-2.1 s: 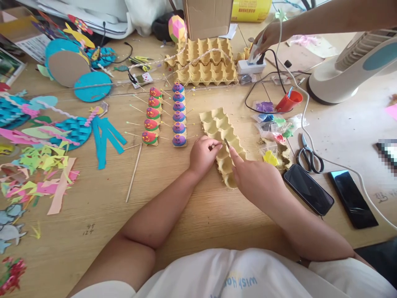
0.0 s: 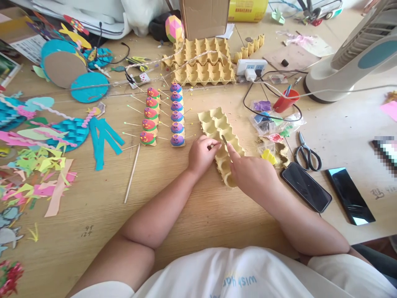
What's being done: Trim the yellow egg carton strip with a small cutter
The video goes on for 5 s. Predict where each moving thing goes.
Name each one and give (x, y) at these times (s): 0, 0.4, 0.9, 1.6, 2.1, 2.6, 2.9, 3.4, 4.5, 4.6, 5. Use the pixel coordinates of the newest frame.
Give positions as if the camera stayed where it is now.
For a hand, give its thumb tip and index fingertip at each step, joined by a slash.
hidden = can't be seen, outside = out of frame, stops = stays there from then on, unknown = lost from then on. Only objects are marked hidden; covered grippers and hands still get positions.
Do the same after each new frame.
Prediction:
small metal cutter: (225, 141) (226, 142) (227, 143) (230, 143) (228, 145) (229, 147) (230, 148) (229, 142) stops
right hand: (236, 164)/(232, 144) (236, 165)/(232, 144) (235, 164)/(231, 146) (242, 165)/(237, 144) (241, 168)/(235, 148) (239, 171)/(235, 151) (242, 171)/(236, 151) (242, 166)/(235, 146) (236, 164)/(232, 145) stops

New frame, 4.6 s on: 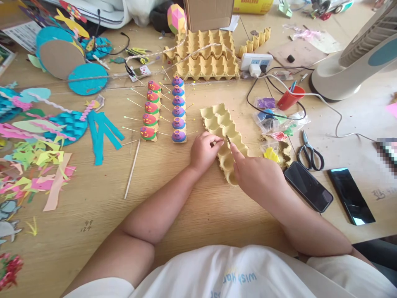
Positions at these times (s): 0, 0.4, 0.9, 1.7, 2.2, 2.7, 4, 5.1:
right hand: (238, 163)/(233, 143) (238, 165)/(234, 145) (240, 165)/(234, 145) (240, 165)/(233, 145) (239, 163)/(233, 143) (248, 164)/(242, 141) (243, 167)/(238, 146) (243, 166)/(238, 145)

